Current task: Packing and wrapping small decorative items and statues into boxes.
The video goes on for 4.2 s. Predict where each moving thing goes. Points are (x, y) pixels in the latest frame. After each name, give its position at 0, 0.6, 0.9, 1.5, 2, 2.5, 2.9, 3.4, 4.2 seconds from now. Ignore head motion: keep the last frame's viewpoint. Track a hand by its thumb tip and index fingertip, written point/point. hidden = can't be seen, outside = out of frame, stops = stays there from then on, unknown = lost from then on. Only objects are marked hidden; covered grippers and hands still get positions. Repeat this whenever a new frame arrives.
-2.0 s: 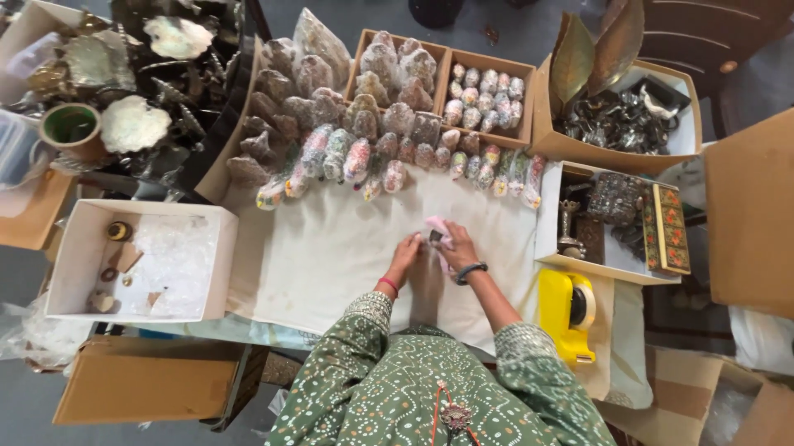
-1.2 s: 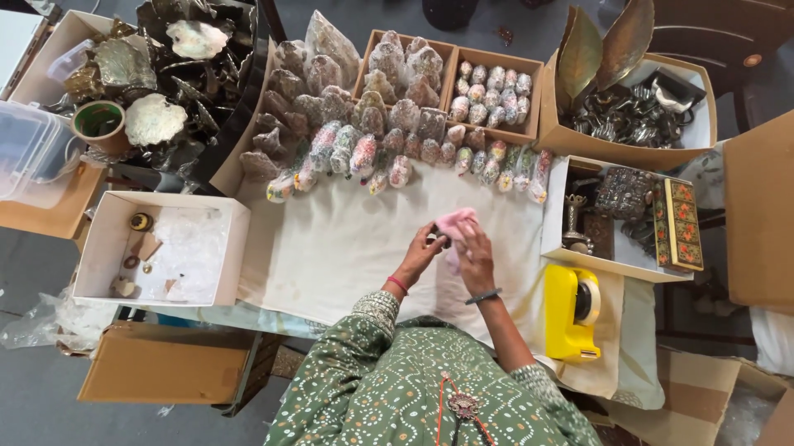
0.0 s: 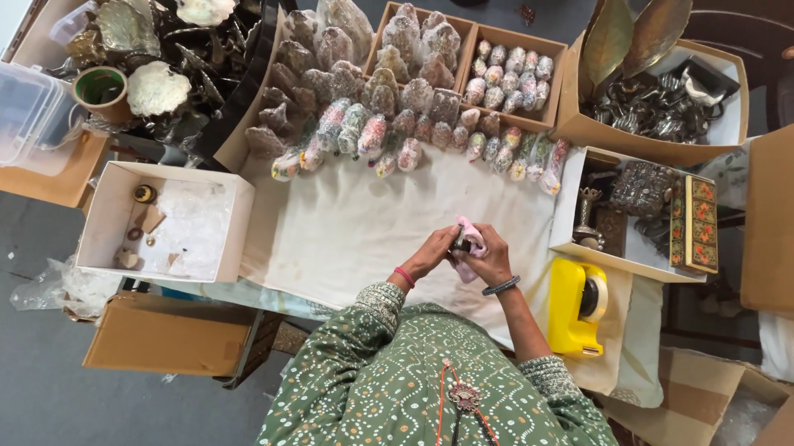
pink cloth: (470, 238) (460, 242) (467, 247) (465, 247) (466, 255) (475, 254) (486, 267) (489, 263) (474, 234)
small ornate metal trinket box: (459, 247) (448, 233) (451, 228) (455, 235) (444, 225) (446, 231) (455, 233) (462, 236) (461, 242)
blue-lined metal trinket box lid: (464, 245) (451, 229) (455, 224) (459, 234) (477, 229) (491, 233) (505, 242) (499, 241) (467, 241)
left hand: (456, 225)/(469, 236) (439, 210)/(455, 227) (441, 208)/(457, 224) (451, 214)/(455, 246) (434, 201)/(452, 237) (432, 204)/(470, 238) (443, 207)/(478, 243) (449, 212)/(478, 239) (455, 217)/(473, 244)
right hand: (455, 252)/(469, 227) (459, 227)/(459, 211) (471, 226)/(466, 214) (447, 250)/(455, 224) (475, 238)/(477, 227) (491, 245)/(493, 221) (518, 251)/(498, 225) (499, 250)/(499, 233) (462, 253)/(471, 222)

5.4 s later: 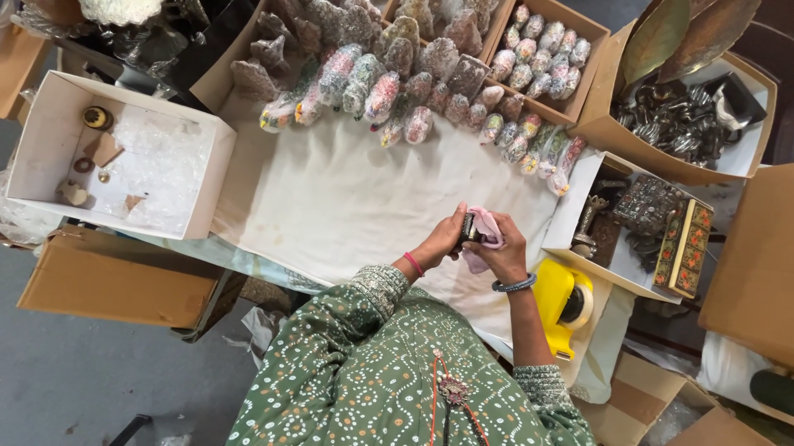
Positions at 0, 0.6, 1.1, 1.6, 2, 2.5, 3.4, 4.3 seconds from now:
pink cloth: (485, 232) (481, 231) (485, 231) (517, 223) (461, 214) (461, 204) (470, 222) (488, 213)
small ornate metal trinket box: (466, 230) (469, 227) (457, 219) (459, 220) hidden hidden (451, 203) (448, 207)
blue-lined metal trinket box lid: (473, 230) (474, 228) (462, 219) (462, 219) hidden hidden (453, 198) (451, 205)
left hand: (461, 203)/(470, 234) (467, 202)/(468, 231) (452, 196)/(469, 216) (451, 198)/(471, 221) (437, 190)/(460, 200) (442, 192)/(460, 204) (443, 194)/(447, 197) (441, 222)/(450, 188)
right hand: (465, 245)/(482, 215) (462, 242)/(477, 212) (491, 223)/(495, 208) (539, 207)/(537, 204) (462, 241)/(460, 221) (454, 228)/(460, 203) (473, 231)/(478, 213) (493, 226)/(496, 207)

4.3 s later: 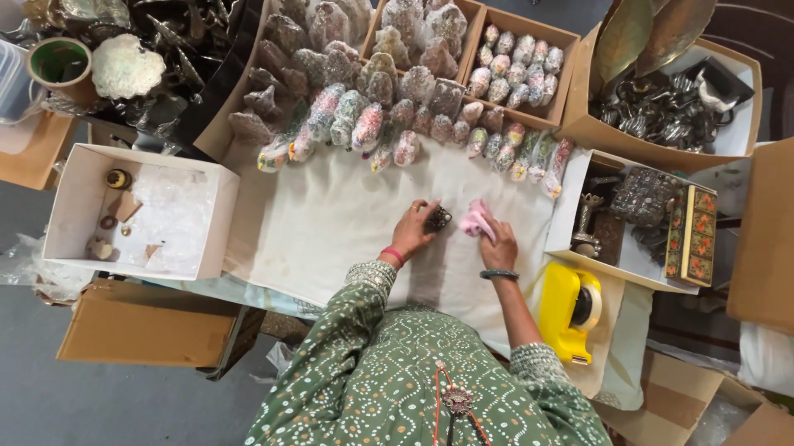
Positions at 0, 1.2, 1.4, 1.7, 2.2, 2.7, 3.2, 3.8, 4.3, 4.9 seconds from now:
pink cloth: (476, 219) (453, 216) (451, 227) (471, 250) (476, 216) (478, 222) (490, 226) (475, 211) (474, 228) (475, 213)
small ornate metal trinket box: (437, 219) (430, 219) (432, 219) (438, 218) (460, 224) (450, 219) (464, 215) (455, 218) (444, 209) (461, 214)
blue-lined metal trinket box lid: (439, 217) hidden hidden (439, 215) (462, 222) (454, 217) (467, 213) (459, 215) (446, 206) (465, 211)
left hand: (433, 235)/(436, 200) (435, 230)/(438, 206) (434, 230)/(439, 206) (445, 224)/(432, 210) (451, 220)/(461, 210) (443, 207)/(456, 205) (448, 208)/(462, 198) (449, 209)/(457, 200) (434, 202)/(442, 204) (453, 210)/(457, 212)
right hand: (483, 232)/(483, 212) (451, 235)/(439, 218) (450, 250)/(440, 234) (477, 261)/(477, 247) (478, 219)/(478, 212) (486, 243)/(484, 225) (500, 233)/(500, 219) (469, 219)/(477, 207) (475, 250)/(469, 234) (463, 226)/(478, 210)

